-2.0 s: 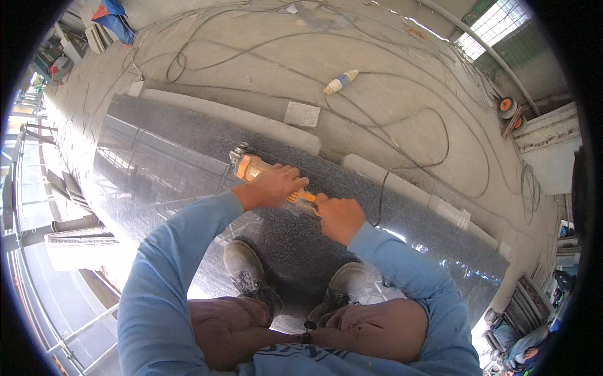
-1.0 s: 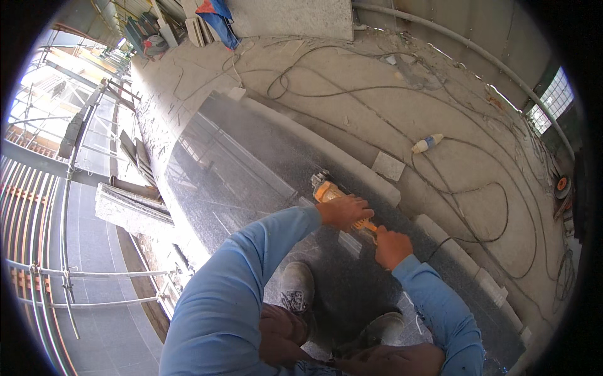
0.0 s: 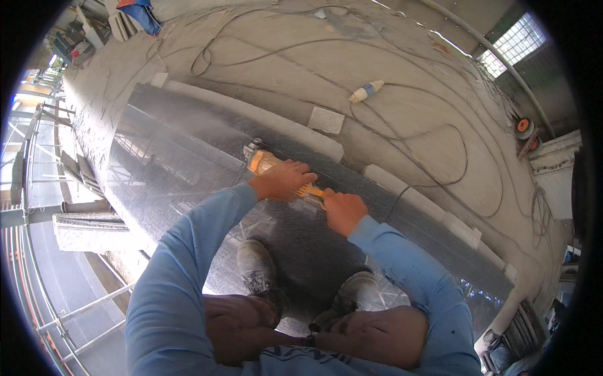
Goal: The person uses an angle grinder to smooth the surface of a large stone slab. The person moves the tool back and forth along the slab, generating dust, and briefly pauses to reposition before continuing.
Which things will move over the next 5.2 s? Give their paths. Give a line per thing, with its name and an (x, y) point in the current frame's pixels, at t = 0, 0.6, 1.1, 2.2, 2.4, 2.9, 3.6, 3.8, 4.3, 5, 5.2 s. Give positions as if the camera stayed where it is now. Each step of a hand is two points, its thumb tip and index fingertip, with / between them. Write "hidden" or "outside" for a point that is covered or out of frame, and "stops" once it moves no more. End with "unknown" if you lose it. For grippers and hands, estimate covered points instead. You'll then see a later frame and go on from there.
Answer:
orange corded angle grinder: (271, 166) (286, 176) (278, 171) (282, 178) (276, 169) (280, 170) (282, 173) (278, 169) (291, 178) (288, 176) (280, 171)
left hand: (295, 197)/(313, 179) (310, 207)/(331, 191) (302, 203)/(322, 184) (307, 209)/(328, 192) (301, 203)/(320, 183) (300, 201)/(322, 183) (308, 204)/(327, 187) (302, 201)/(320, 183) (312, 209)/(333, 192) (311, 209)/(330, 190) (303, 203)/(322, 186)
right hand: (331, 209)/(332, 201) (350, 224)/(351, 217) (341, 216)/(342, 209) (347, 225)/(348, 217) (338, 214)/(340, 208) (340, 216)/(342, 208) (345, 217)/(347, 212) (338, 213)/(340, 207) (352, 225)/(354, 217) (348, 221)/(350, 214) (341, 217)/(341, 207)

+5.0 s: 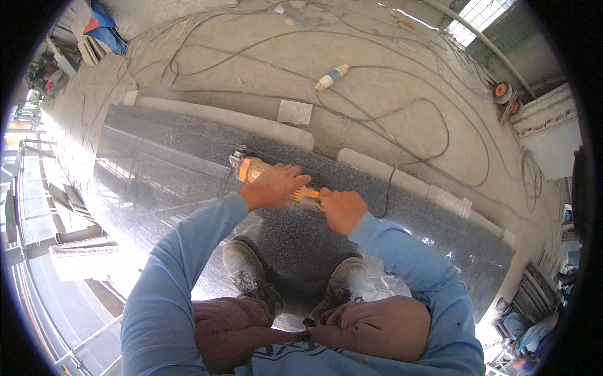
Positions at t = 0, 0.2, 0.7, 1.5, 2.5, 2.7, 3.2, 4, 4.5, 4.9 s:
orange corded angle grinder: (264, 172) (256, 168) (254, 167) (264, 172) (275, 176) (274, 176) (257, 170) (276, 177) (267, 173) (254, 165)
left hand: (292, 201)/(308, 180) (283, 196)/(299, 177) (279, 195)/(296, 175) (294, 202)/(310, 179) (303, 205)/(319, 184) (303, 206)/(320, 185) (285, 200)/(301, 177) (303, 207)/(320, 186) (296, 202)/(310, 181) (279, 194)/(295, 173)
right hand: (330, 208)/(330, 201) (322, 205)/(321, 196) (319, 205)/(318, 195) (334, 209)/(333, 200) (344, 217)/(343, 208) (344, 216)/(344, 207) (322, 206)/(322, 198) (344, 217)/(344, 209) (333, 210)/(333, 203) (314, 201)/(315, 194)

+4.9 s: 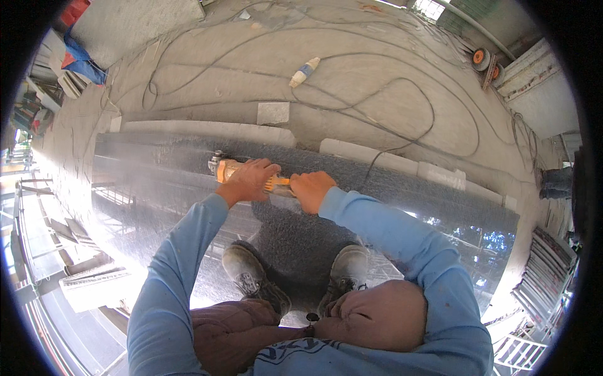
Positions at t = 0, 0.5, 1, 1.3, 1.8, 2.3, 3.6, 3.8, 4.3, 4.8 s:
orange corded angle grinder: (238, 170) (262, 179) (251, 176) (242, 173) (260, 179) (258, 178) (268, 180) (263, 178) (253, 175) (252, 175)
left hand: (267, 195)/(279, 171) (294, 203)/(307, 181) (283, 198)/(296, 176) (272, 196)/(284, 172) (292, 202)/(305, 179) (291, 202)/(304, 178) (302, 205)/(316, 181) (295, 203)/(309, 179) (282, 198)/(296, 174) (281, 198)/(294, 173)
right hand: (301, 195)/(301, 189) (333, 209)/(332, 201) (321, 202)/(320, 195) (308, 197)/(306, 190) (332, 207)/(331, 198) (329, 204)/(328, 197) (344, 210)/(342, 201) (335, 207)/(334, 198) (323, 199)/(320, 190) (319, 198)/(319, 189)

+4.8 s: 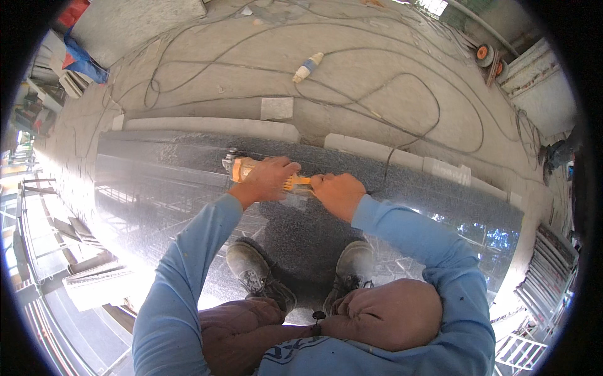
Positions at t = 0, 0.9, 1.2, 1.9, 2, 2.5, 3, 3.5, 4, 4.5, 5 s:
orange corded angle grinder: (254, 170) (261, 172) (256, 170) (257, 170) (264, 172) (268, 173) (255, 170) (266, 173) (272, 174) (260, 172) (269, 173)
left hand: (284, 194)/(297, 168) (294, 198)/(306, 173) (287, 197)/(300, 172) (288, 195)/(301, 170) (297, 196)/(310, 173) (302, 199)/(315, 174) (287, 195)/(300, 170) (298, 198)/(312, 174) (305, 200)/(319, 176) (292, 195)/(304, 172) (303, 199)/(315, 174)
right hand: (323, 193)/(323, 184) (333, 197)/(333, 190) (326, 195)/(326, 188) (325, 194)/(325, 188) (334, 198)/(336, 191) (342, 199)/(344, 193) (323, 194)/(324, 189) (338, 199)/(337, 192) (346, 202)/(348, 196) (328, 194)/(328, 189) (340, 199)/(341, 192)

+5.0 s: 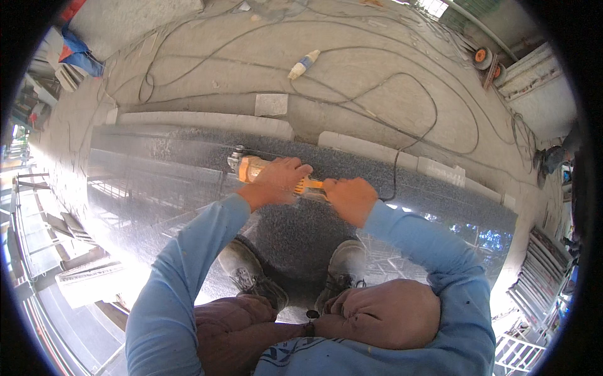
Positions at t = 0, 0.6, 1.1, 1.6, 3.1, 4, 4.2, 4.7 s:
orange corded angle grinder: (263, 170) (269, 173) (255, 168) (269, 173) (271, 172) (267, 172) (259, 169) (279, 175)
left hand: (296, 196)/(309, 172) (302, 199)/(316, 173) (286, 193)/(299, 169) (301, 198)/(316, 174) (302, 198)/(317, 174) (299, 196)/(311, 172) (289, 193)/(302, 169) (311, 200)/(326, 177)
right hand: (334, 197)/(335, 190) (343, 200)/(344, 193) (323, 192)/(324, 187) (343, 199)/(343, 193) (343, 199)/(343, 193) (338, 196)/(338, 190) (327, 192)/(328, 187) (352, 202)/(353, 196)

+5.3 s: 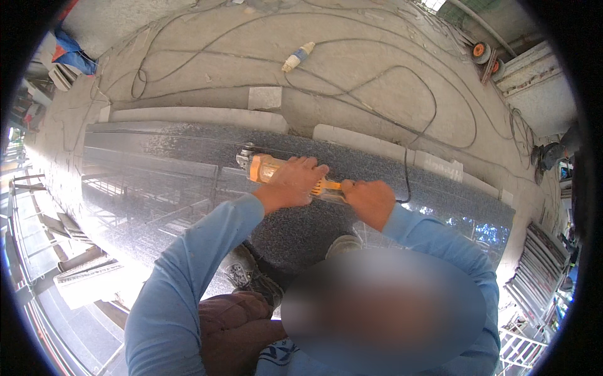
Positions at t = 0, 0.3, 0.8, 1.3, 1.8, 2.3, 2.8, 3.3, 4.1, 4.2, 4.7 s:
orange corded angle grinder: (275, 170) (270, 169) (261, 166) (259, 164) (287, 173) (276, 170) (263, 166) (269, 167) (280, 170) (277, 170) (265, 167)
left hand: (310, 195)/(324, 171) (304, 194)/(318, 169) (294, 191)/(307, 165) (290, 188)/(304, 164) (320, 196)/(335, 173) (309, 192)/(322, 170) (296, 191)/(307, 166) (300, 190)/(312, 168) (313, 193)/(326, 173) (310, 193)/(324, 172) (295, 191)/(310, 166)
right hand: (353, 198)/(353, 191) (345, 194)/(347, 189) (333, 189)/(334, 184) (330, 189)/(330, 183) (365, 200)/(365, 192) (353, 196)/(353, 189) (335, 190)/(335, 184) (341, 192)/(342, 187) (356, 197)/(357, 191) (353, 195)/(354, 190) (337, 189)/(337, 184)

